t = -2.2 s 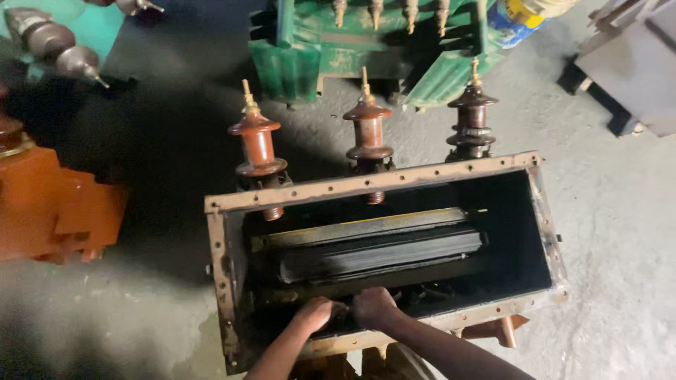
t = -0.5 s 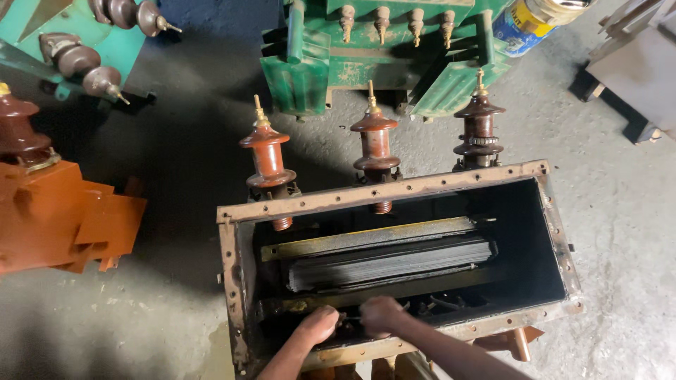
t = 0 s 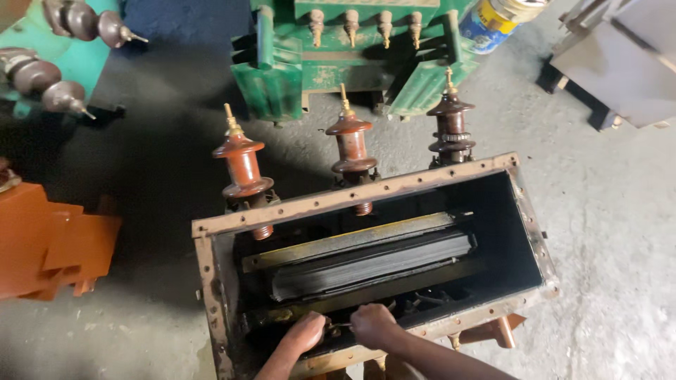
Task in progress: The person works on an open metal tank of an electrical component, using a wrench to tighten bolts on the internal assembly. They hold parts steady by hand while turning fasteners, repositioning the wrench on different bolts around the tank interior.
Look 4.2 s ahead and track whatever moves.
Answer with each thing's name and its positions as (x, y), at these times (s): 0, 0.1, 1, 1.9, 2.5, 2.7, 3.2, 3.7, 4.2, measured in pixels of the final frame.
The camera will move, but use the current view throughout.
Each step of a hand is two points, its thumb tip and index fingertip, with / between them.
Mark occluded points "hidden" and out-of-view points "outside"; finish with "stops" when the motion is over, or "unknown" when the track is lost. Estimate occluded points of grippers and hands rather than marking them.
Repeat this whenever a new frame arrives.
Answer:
steel open-end wrench: (346, 324) (339, 331) hidden (359, 275) (352, 273) (350, 274) (346, 276) stops
left hand: (323, 323)/(327, 323) (323, 324)/(329, 322) (325, 309)/(326, 308) (326, 295)/(324, 297) (322, 300)/(319, 302) (321, 293)/(319, 292) (321, 294)/(315, 293) stops
right hand: (360, 333)/(364, 332) (350, 341)/(353, 340) (328, 316)/(330, 312) (373, 282)/(367, 272) (367, 280)/(363, 271) (364, 282)/(360, 272) (361, 283)/(357, 273) stops

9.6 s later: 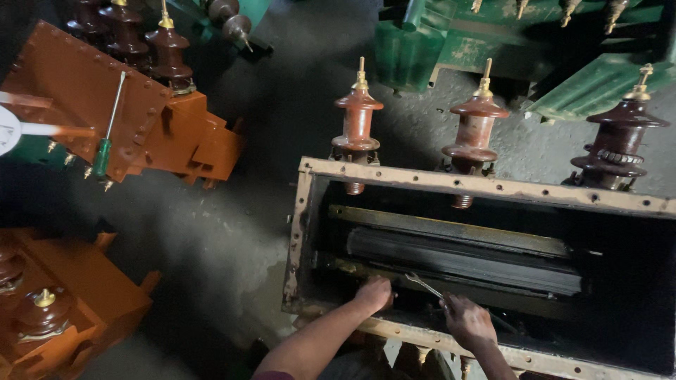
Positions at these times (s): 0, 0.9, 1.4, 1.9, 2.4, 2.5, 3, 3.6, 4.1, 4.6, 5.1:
brass sleeve nut: hidden hidden hidden hidden hidden hidden hidden hidden (367, 251) (368, 240) (370, 230)
left hand: (397, 294)/(389, 291) (386, 294)/(382, 297) (380, 298)/(381, 295) (381, 299)/(381, 297) (394, 302)/(390, 305) (395, 303)/(391, 305) (394, 311)/(389, 312) (394, 306)/(389, 308) (370, 251)/(368, 252) (378, 254)/(378, 248) (365, 234)/(373, 231)
right hand: (444, 304)/(447, 294) (441, 302)/(444, 295) (441, 303)/(443, 291) (442, 301)/(443, 294) (440, 302)/(443, 295) (442, 307)/(444, 300) (441, 312)/(446, 302) (442, 314)/(446, 305) (445, 314)/(450, 308) stops

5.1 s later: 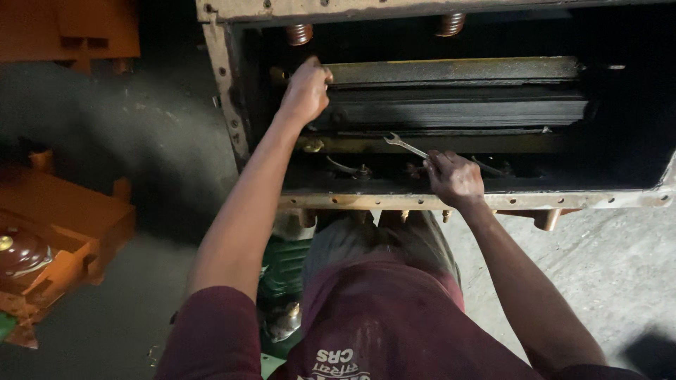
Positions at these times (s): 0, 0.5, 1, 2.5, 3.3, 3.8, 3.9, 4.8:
steel open-end wrench: (415, 150) (414, 153) (435, 166) (411, 174) hidden hidden hidden (421, 171)
left hand: (323, 83)/(333, 76) (337, 77)/(339, 71) (361, 136)/(362, 130) (413, 171)/(408, 174) (419, 177)/(411, 177) (426, 167)/(427, 165) (424, 175)/(427, 172) (416, 173)/(418, 175)
right hand: (427, 163)/(431, 153) (426, 165)/(431, 157) (449, 181)/(447, 166) (385, 199)/(393, 196) (407, 195)/(415, 184) (399, 197)/(405, 181) (414, 191)/(419, 176) (425, 191)/(429, 190)

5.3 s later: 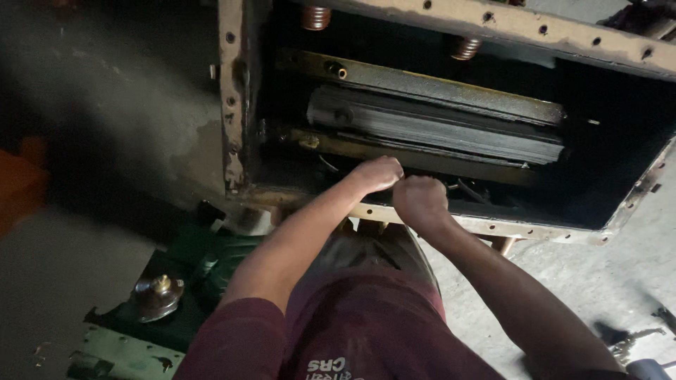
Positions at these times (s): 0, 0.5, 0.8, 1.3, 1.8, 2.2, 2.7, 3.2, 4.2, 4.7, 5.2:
steel open-end wrench: hidden hidden hidden (415, 192) (422, 191) (428, 189) (434, 188) (396, 188) (405, 203) (389, 197) (450, 191)
left hand: (397, 181)/(396, 183) (402, 189)/(395, 187) (394, 185)/(393, 187) (401, 189)/(406, 185) (409, 179)/(406, 181) (401, 189)/(396, 190) (405, 184)/(399, 185) (387, 187)/(384, 188) (379, 185)/(390, 184) (370, 192)/(392, 186) (386, 190)/(381, 187)
right hand: (403, 195)/(407, 196) (401, 193)/(405, 194) (399, 200)/(405, 198) (380, 195)/(388, 181) (406, 205)/(416, 195) (415, 203)/(421, 209) (454, 200)/(453, 193) (383, 215)/(387, 213) (412, 225)/(416, 222) (367, 221)/(371, 219) (470, 208)/(465, 194)

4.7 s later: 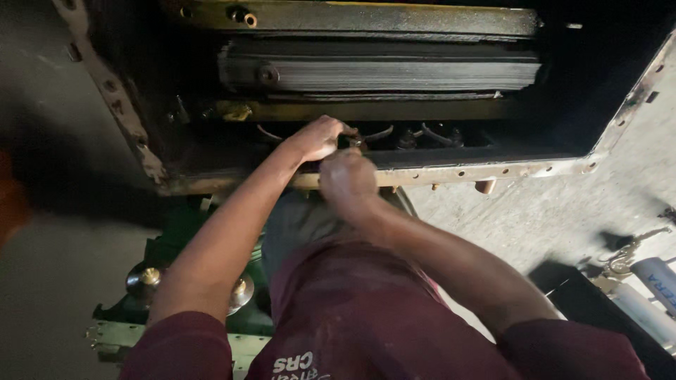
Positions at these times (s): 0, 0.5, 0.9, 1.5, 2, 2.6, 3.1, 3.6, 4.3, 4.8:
steel open-end wrench: (354, 147) (419, 129) (443, 119) (427, 110) (427, 101) (424, 84) (424, 82) (423, 82) (423, 79) (424, 76)
left hand: (337, 144)/(360, 132) (354, 139)/(348, 136) (349, 136)/(345, 135) (348, 123)/(335, 120) (354, 108)/(343, 99) (352, 102)/(340, 88) (349, 99)/(336, 89) (349, 97)/(336, 87) (349, 96)/(334, 82) (343, 94)/(335, 80)
right hand: (334, 177)/(338, 174) (443, 144)/(436, 130) (459, 142)/(459, 127) (438, 135)/(443, 121) (433, 116)/(436, 111) (430, 100)/(434, 99) (427, 97)/(431, 95) (427, 100)/(433, 91) (429, 98)/(434, 92) (433, 92)/(436, 91)

